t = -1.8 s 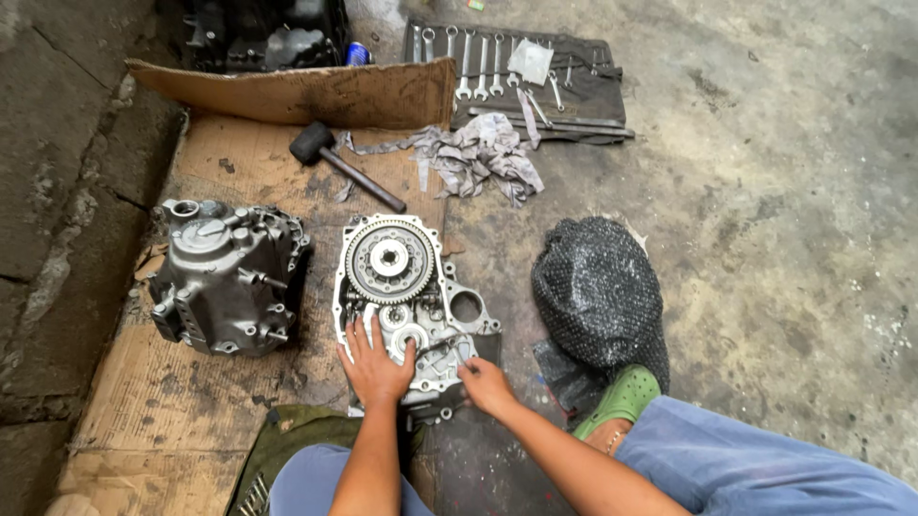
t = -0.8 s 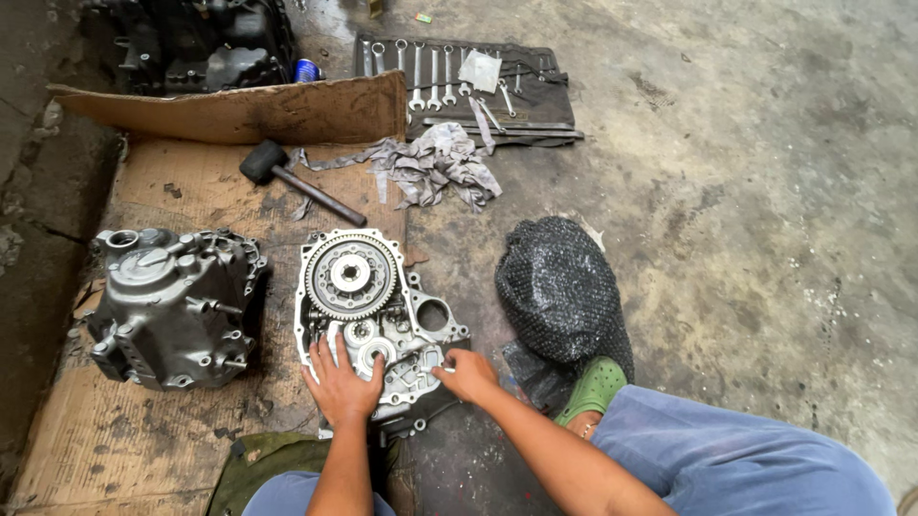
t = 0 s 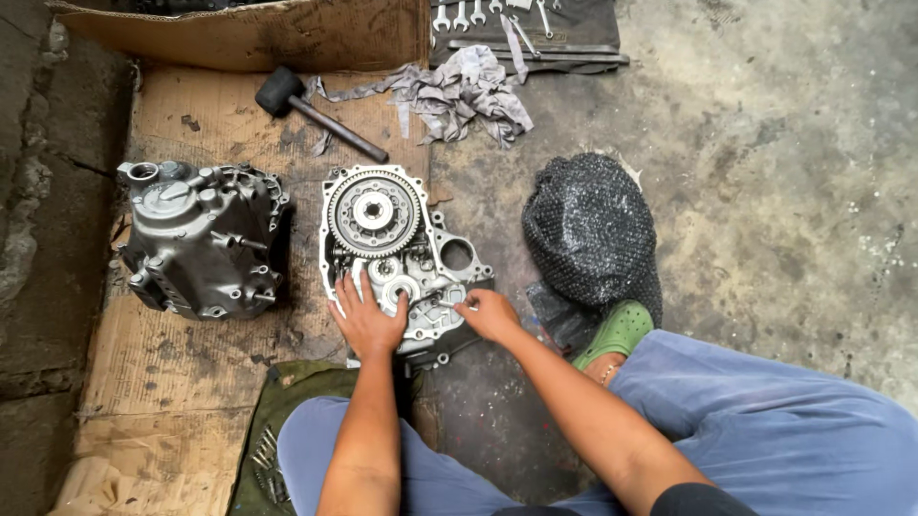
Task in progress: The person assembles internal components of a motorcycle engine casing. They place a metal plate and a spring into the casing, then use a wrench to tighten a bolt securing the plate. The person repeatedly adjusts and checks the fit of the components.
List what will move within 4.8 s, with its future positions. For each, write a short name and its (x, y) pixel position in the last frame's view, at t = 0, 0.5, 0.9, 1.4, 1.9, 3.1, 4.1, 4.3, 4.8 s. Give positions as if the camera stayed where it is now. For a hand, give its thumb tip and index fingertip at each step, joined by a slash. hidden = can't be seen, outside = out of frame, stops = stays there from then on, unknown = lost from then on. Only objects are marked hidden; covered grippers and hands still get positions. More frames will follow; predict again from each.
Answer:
small silver wrench: (458, 305) (459, 303) (424, 339) (461, 315) (455, 301) (464, 298) (457, 300) (457, 301) (424, 338)
right hand: (444, 302)/(460, 301) (448, 300)/(464, 299) (419, 309)/(413, 321) (452, 310)/(461, 305) (451, 298)/(467, 290) (452, 297)/(462, 292) (445, 293)/(462, 288) (445, 294)/(463, 290) (416, 309)/(417, 310)

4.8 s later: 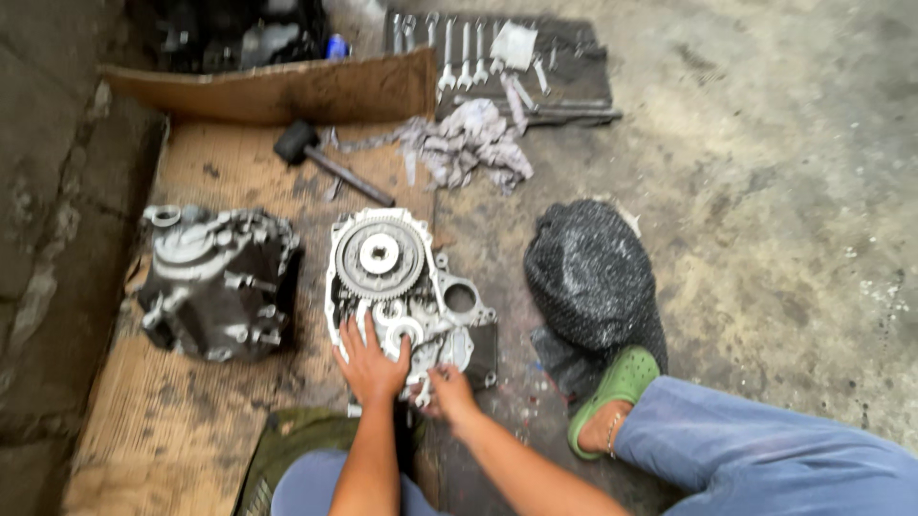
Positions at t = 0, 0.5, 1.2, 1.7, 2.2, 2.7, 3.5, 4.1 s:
small silver wrench: (426, 384) (454, 347) (437, 377) (453, 359) (430, 391) (461, 350) (457, 393) (450, 390)
right hand: (418, 354)/(419, 355) (449, 344)/(456, 346) (430, 353)/(418, 361) (443, 353)/(450, 369) (423, 371)/(416, 377) (453, 346)/(464, 343) (440, 367)/(440, 367) (434, 364)/(434, 372)

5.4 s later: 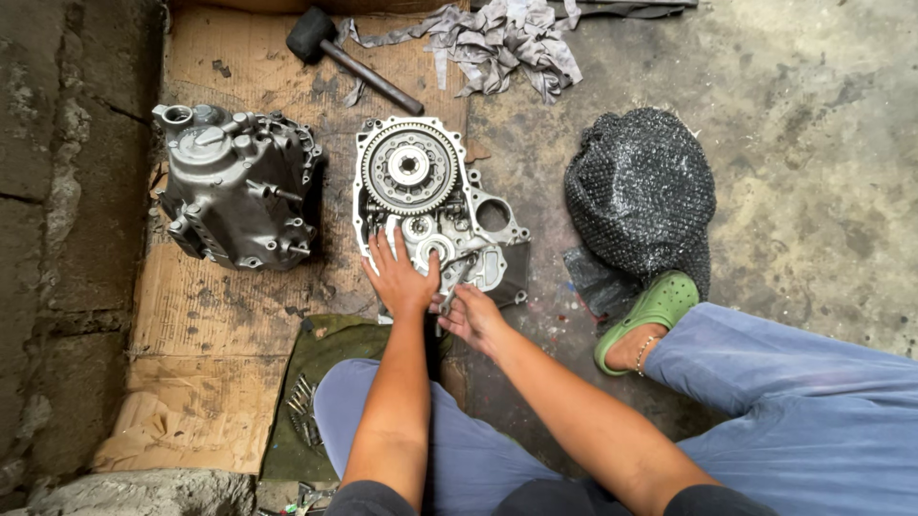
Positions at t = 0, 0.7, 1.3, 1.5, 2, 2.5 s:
small silver wrench: (445, 307) (491, 268) (435, 301) (470, 300) (490, 266) (450, 311)
right hand: (451, 278)/(445, 278) (491, 264)/(498, 261) (431, 290)/(427, 294) (470, 302)/(469, 300) (491, 267)/(501, 276) (446, 296)/(439, 303)

